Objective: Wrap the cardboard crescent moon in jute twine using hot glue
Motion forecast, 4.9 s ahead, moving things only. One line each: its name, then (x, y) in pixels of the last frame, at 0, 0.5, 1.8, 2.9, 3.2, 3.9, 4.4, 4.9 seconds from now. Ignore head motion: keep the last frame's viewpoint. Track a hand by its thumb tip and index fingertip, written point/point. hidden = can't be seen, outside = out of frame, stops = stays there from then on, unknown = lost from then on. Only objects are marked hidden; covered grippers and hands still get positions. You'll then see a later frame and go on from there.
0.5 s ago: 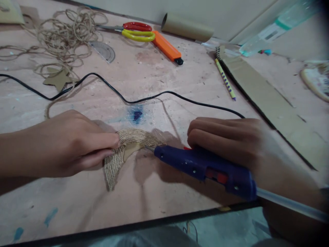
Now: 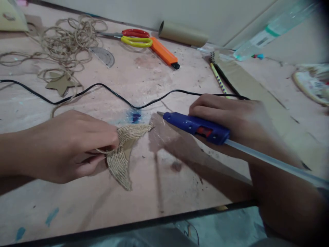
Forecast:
blue hot glue gun: (195, 127) (170, 87) (170, 79) stops
twine-covered cardboard crescent moon: (123, 148) (125, 168) (140, 156) (128, 165) stops
left hand: (109, 151)/(109, 156) (105, 172)/(118, 161) (120, 169)/(117, 176) (117, 143)/(118, 151) (114, 141)/(115, 150) (112, 140)/(114, 152) (113, 139)/(115, 150) (113, 139)/(117, 151)
right hand: (185, 127)/(189, 127) (179, 86)/(169, 80) (151, 164)/(135, 149) (134, 177)/(136, 162) (134, 176)/(134, 163) (136, 175)/(133, 162) (136, 174)/(131, 165) (137, 175)/(130, 160)

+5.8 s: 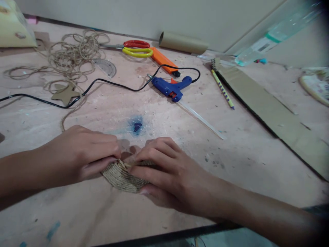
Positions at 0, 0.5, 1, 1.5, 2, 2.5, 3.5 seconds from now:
left hand: (111, 153)/(113, 163) (112, 149)/(114, 157) (68, 97)/(55, 120) (100, 106)/(85, 128) (95, 101)/(73, 126) unknown
right hand: (139, 186)/(129, 173) (139, 186)/(128, 168) (136, 182)/(124, 164) (138, 180)/(123, 164) (140, 180)/(124, 162) (137, 183)/(127, 165) (138, 182)/(127, 167)

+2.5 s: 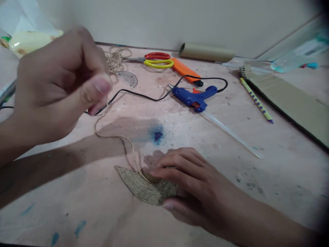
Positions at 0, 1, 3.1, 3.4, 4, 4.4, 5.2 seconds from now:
left hand: (138, 63)/(95, 88) (121, 171)/(122, 175) unknown
right hand: (157, 197)/(149, 177) (159, 196)/(148, 178) (158, 198)/(147, 178) (163, 189)/(149, 180) (159, 199)/(149, 184) (161, 203)/(149, 186) (161, 204)/(147, 187)

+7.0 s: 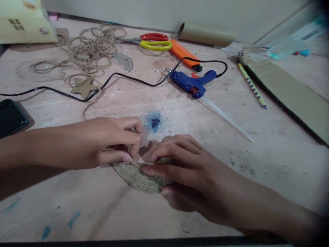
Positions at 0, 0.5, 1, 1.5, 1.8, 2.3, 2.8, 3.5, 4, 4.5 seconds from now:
twine-covered cardboard crescent moon: (144, 178) (144, 179) (144, 179) (143, 179) (144, 179) (157, 176) (146, 180) (146, 179) (150, 176) (150, 176)
left hand: (134, 156)/(132, 165) (139, 155)/(128, 161) (137, 155)/(128, 161) (136, 154)/(127, 161) (136, 155)/(128, 162) (132, 166)/(133, 164) (130, 177)/(141, 178) unknown
right hand: (160, 181)/(140, 170) (162, 179)/(140, 172) (162, 179)/(135, 169) (158, 182)/(133, 168) (160, 181)/(134, 167) (176, 175)/(184, 175) (165, 181)/(152, 178) (176, 187)/(157, 185) (184, 187)/(176, 189) unknown

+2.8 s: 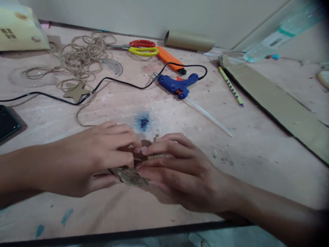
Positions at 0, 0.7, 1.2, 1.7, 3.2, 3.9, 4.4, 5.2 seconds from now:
twine-covered cardboard crescent moon: (135, 175) (135, 173) (133, 167) (133, 167) (157, 150) (165, 190) (160, 199) (146, 180)
left hand: (121, 173)/(130, 173) (110, 122)/(140, 157) unknown
right hand: (152, 174)/(139, 172) (160, 178)/(144, 177) (164, 176)/(148, 172) unknown

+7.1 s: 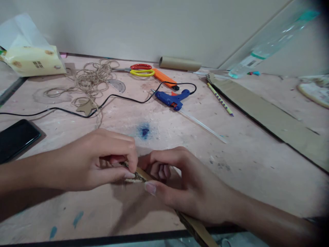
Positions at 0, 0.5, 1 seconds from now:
left hand: (134, 165)/(124, 179) (131, 164)/(128, 174) (133, 159)/(129, 171)
right hand: (139, 190)/(156, 187) (142, 185)/(158, 188) (144, 179)/(143, 179)

